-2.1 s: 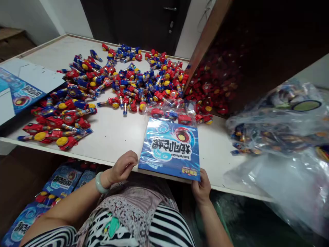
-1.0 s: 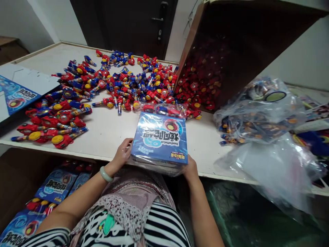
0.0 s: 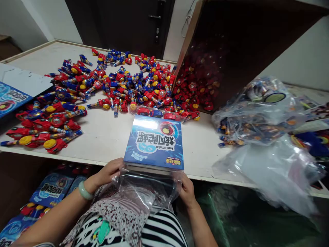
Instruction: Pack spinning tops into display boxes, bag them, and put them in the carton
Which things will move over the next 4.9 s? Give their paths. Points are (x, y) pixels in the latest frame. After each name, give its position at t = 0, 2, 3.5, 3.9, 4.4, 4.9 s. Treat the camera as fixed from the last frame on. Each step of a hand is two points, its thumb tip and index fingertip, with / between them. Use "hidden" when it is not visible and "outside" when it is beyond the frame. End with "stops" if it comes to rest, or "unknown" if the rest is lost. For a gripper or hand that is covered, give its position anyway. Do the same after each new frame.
blue display box filled with spinning tops: (155, 141) (155, 142) (148, 147) stops
clear plastic bag: (153, 158) (153, 154) (122, 165) (123, 163) hidden hidden
right hand: (175, 178)/(171, 179) (162, 179)/(161, 180) (114, 188)/(105, 184) (92, 170)/(96, 173) unknown

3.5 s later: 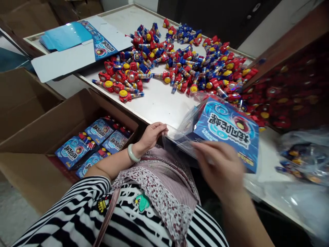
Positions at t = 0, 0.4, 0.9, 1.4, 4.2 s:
blue display box filled with spinning tops: (226, 132) (226, 132) (226, 132) (226, 132) (225, 123)
clear plastic bag: (213, 136) (214, 134) hidden hidden (221, 124)
left hand: (168, 125)/(166, 130) (168, 134)/(170, 136) unknown
right hand: (199, 151)/(194, 144) (174, 128)/(172, 133) unknown

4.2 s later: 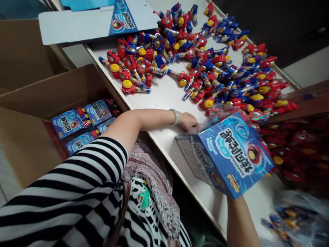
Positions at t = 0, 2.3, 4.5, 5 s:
blue display box filled with spinning tops: (229, 152) (84, 84) (112, 128) (112, 128)
clear plastic bag: (224, 152) (92, 77) (113, 126) (113, 126)
blue and white folding display box: (103, 19) (103, 19) outside outside
left hand: (191, 131)/(192, 130) (38, 47)/(45, 48) (124, 31)/(118, 20) unknown
right hand: (253, 158)/(237, 146) (112, 129)/(125, 96) unknown

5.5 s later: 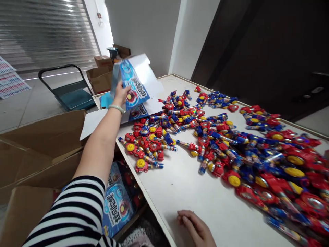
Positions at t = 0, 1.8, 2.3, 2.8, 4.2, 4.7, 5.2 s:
blue and white folding display box: (133, 82) outside outside outside outside outside outside

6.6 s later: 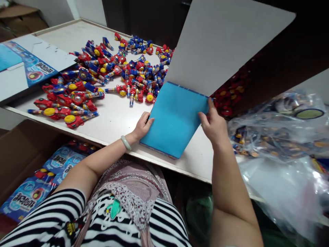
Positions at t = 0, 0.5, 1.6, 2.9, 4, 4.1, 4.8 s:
blue and white folding display box: (177, 115) (171, 122) (170, 132) stops
red and yellow spinning top: (133, 95) (133, 95) (127, 90) (167, 110) hidden hidden (161, 111)
red and yellow spinning top: (119, 91) (119, 91) (119, 91) (142, 104) (155, 114) (162, 118) (166, 121)
left hand: (153, 118)/(153, 118) (154, 125)/(158, 117) (133, 98)/(131, 103) (145, 118)/(140, 111) (153, 126)/(151, 123) (155, 132)/(154, 128) (142, 102)/(140, 97)
right hand: (197, 115)/(208, 101) (183, 113)/(183, 115) (166, 128)/(164, 124) (163, 114)/(170, 103) (152, 127)/(166, 102) (156, 125)/(170, 106) (163, 124)/(171, 114)

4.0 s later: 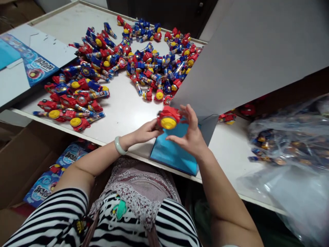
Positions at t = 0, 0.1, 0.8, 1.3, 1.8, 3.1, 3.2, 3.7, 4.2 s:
red and yellow spinning top: (168, 119) (177, 126) (180, 128) (176, 128) (171, 128) (173, 128) stops
red and yellow spinning top: (149, 94) (149, 94) (147, 98) (132, 112) (131, 119) (176, 147) (182, 147) (170, 145) (172, 143)
red and yellow spinning top: (72, 115) (72, 115) (72, 115) (72, 115) (72, 115) (81, 109) (100, 116) (129, 124) (193, 164)
left hand: (166, 134)/(163, 129) (168, 142)/(167, 136) (152, 102)/(149, 97) (132, 106)/(131, 105) (124, 107)/(130, 110) (68, 110)/(64, 102) (83, 115)/(80, 107) (116, 132)/(113, 124) (157, 176)/(160, 173)
right hand: (165, 136)/(183, 108) (170, 134)/(189, 114) (176, 130)/(187, 121) (172, 131)/(179, 120) (171, 133)/(172, 121) (172, 150)/(183, 142) (174, 149)/(188, 141) (170, 148)/(172, 139) unknown

